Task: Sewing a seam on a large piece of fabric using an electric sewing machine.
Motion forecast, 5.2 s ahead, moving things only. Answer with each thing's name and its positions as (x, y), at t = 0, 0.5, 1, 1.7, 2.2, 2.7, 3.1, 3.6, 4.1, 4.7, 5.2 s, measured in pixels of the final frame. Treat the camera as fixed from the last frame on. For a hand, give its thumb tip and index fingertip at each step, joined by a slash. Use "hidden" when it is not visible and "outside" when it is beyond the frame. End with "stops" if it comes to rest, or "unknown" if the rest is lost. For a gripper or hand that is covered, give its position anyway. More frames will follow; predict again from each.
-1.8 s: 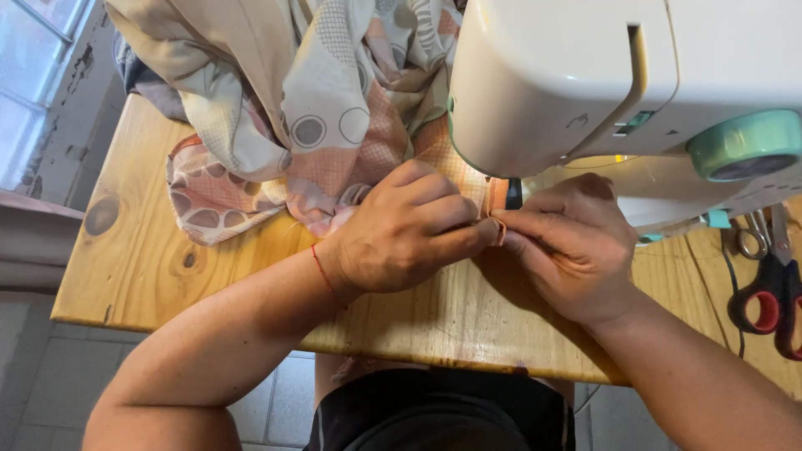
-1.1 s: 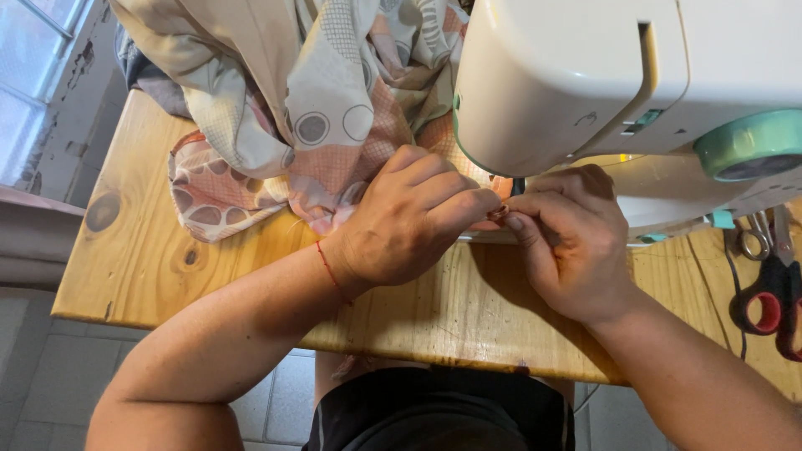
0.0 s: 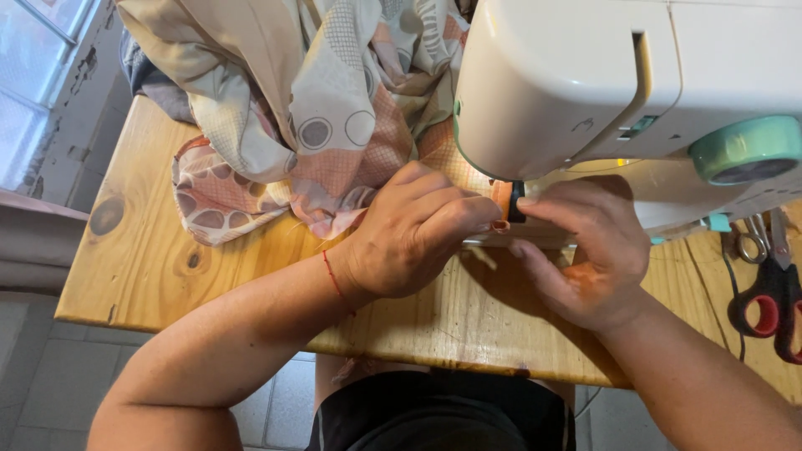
left hand: (467, 215)/(489, 217) (457, 231)/(482, 228) (492, 238)/(502, 228) (476, 232)/(496, 231) (482, 243)/(496, 235) (484, 234)/(475, 246) (488, 236)/(479, 244) (480, 232)/(482, 245) (491, 248)/(494, 249) (486, 229)/(485, 231) (491, 238)/(498, 244)
right hand: (518, 237)/(529, 204) (521, 235)/(531, 223) (521, 231)/(534, 221) (501, 234)/(507, 219) (527, 235)/(506, 230) (517, 237)/(507, 237) (503, 242)/(514, 241) (499, 248)/(515, 227) (499, 232)/(497, 217) (488, 236)/(512, 224) (505, 220)/(512, 211)

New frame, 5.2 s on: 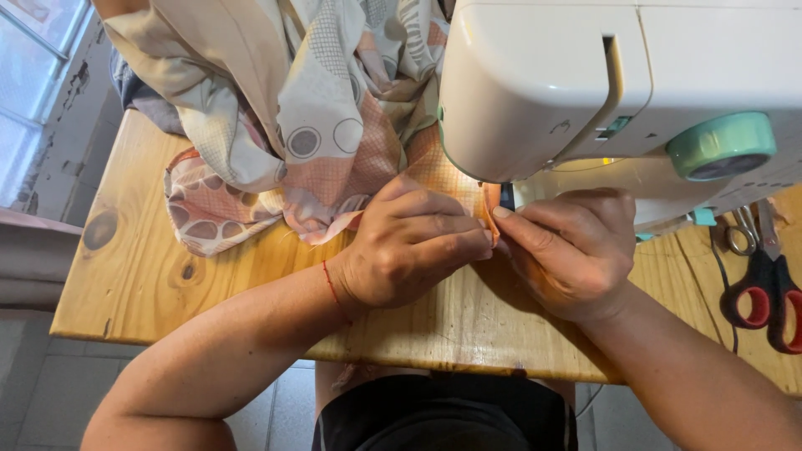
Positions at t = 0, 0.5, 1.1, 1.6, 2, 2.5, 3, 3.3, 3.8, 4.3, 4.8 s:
left hand: (479, 240)/(487, 245) (479, 242)/(487, 239) (475, 235)/(492, 243) (482, 240)/(483, 235) (479, 245)/(484, 241) (475, 247)/(480, 243) (482, 245)/(475, 249) (480, 248)/(474, 254) (480, 256)/(491, 253) (481, 235)/(474, 230) (485, 220)/(480, 219)
right hand: (493, 221)/(500, 212) (492, 222)/(489, 209) (484, 227)/(487, 220) (495, 222)/(489, 225) (489, 226)/(481, 216) (491, 228)/(475, 219) (492, 231)/(483, 203) (484, 231)/(498, 205) (494, 248)/(494, 238) (491, 235)/(505, 229) (499, 233)/(518, 217)

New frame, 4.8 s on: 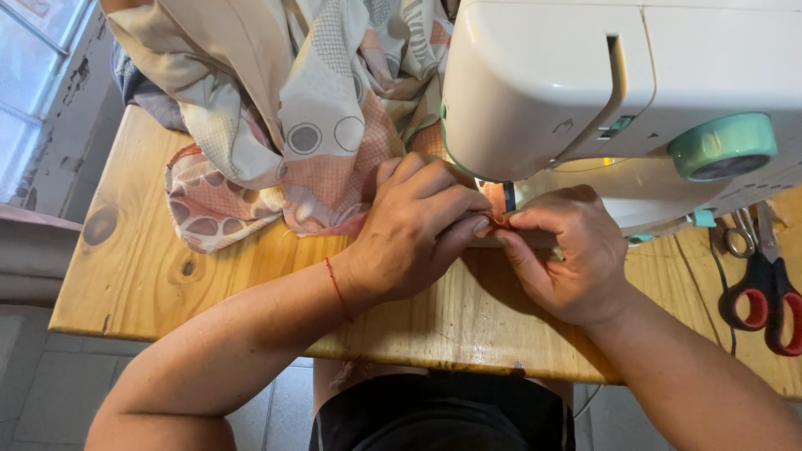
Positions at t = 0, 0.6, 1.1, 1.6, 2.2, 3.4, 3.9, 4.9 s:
left hand: (485, 218)/(480, 217) (477, 213)/(477, 211) (481, 209)/(481, 201) (483, 208)/(484, 207) (495, 213)/(475, 221) (492, 218)/(487, 214) (493, 227)/(491, 216) (486, 230)/(486, 241)
right hand: (499, 231)/(519, 215) (498, 229)/(506, 220) (500, 223)/(509, 215) (504, 220)/(504, 204) (504, 213)/(499, 207) (499, 219)/(511, 195) (501, 227)/(507, 224) (499, 242)/(491, 241)

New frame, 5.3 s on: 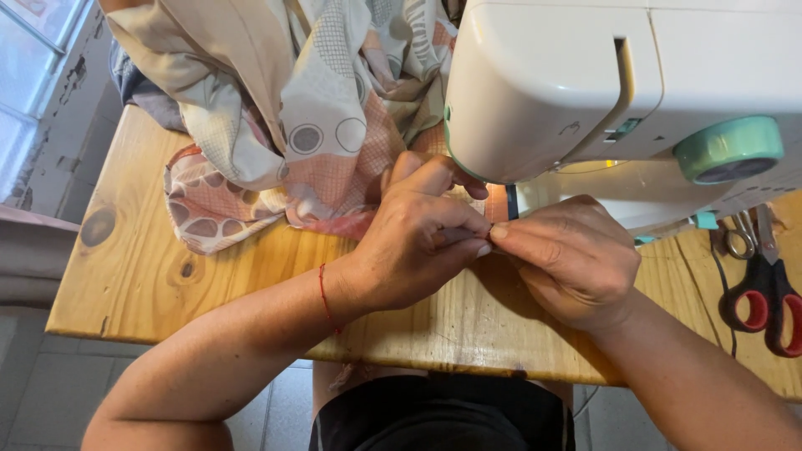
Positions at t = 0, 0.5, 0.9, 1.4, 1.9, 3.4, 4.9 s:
left hand: (487, 235)/(492, 242) (491, 238)/(490, 238) (478, 247)/(457, 242) (389, 196)/(390, 199) (296, 167)/(314, 160) (492, 245)/(455, 243) (467, 219)/(444, 238)
right hand: (510, 232)/(498, 232) (507, 231)/(498, 224) (511, 229)/(497, 224) (495, 230)/(491, 226) (486, 236)/(488, 230) (491, 232)/(486, 234) (489, 251)/(495, 209)

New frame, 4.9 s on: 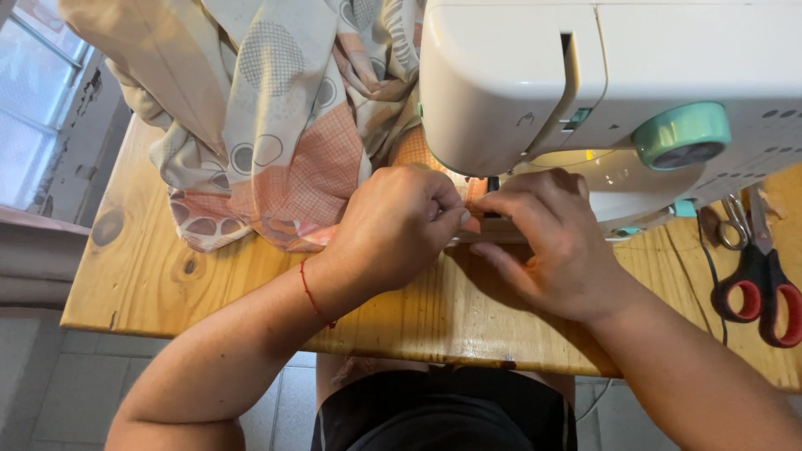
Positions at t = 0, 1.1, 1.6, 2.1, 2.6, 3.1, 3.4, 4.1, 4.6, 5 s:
left hand: (452, 213)/(430, 233) (453, 203)/(445, 217) (454, 204)/(445, 219) (456, 208)/(447, 210) (452, 210)/(445, 213) (428, 211)/(407, 226) (451, 238)/(456, 230) (449, 239)/(454, 229) (465, 213)/(454, 213) (458, 224)/(459, 221)
right hand: (475, 244)/(479, 203) (462, 226)/(476, 221) (475, 224)/(477, 218) (479, 221)/(486, 220) (480, 220)/(476, 224) (486, 214)/(478, 219) (478, 220)/(480, 220) (484, 230)/(479, 217) (483, 218)/(482, 214) (481, 216)/(481, 219)

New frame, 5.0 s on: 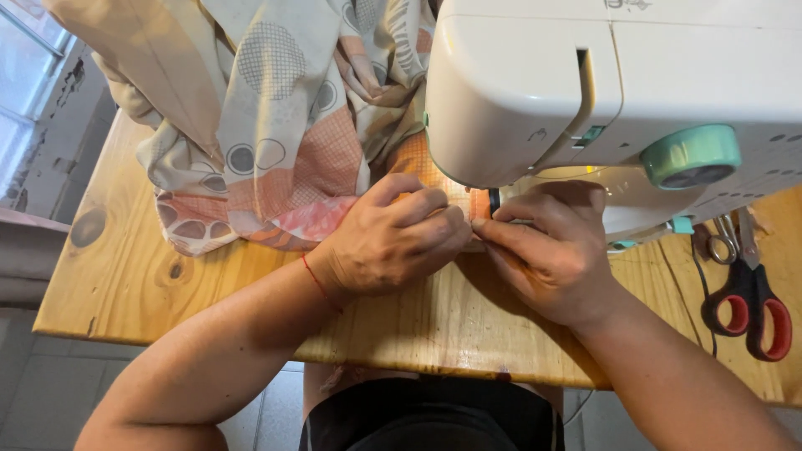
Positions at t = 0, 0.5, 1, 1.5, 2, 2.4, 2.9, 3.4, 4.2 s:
left hand: (458, 238)/(458, 233) (459, 230)/(459, 229) (469, 230)/(458, 228) (475, 230)/(450, 227) (482, 242)/(447, 228) (481, 249)/(448, 224) (481, 253)/(452, 212) (481, 255)/(453, 209) (462, 263)/(460, 196)
right hand: (481, 230)/(481, 233) (479, 226)/(480, 226) (473, 234)/(476, 218) (472, 241)/(476, 213) (476, 248)/(479, 205) (481, 243)/(479, 205) (476, 242)/(475, 201) (472, 241)/(475, 199) (473, 247)/(479, 195)

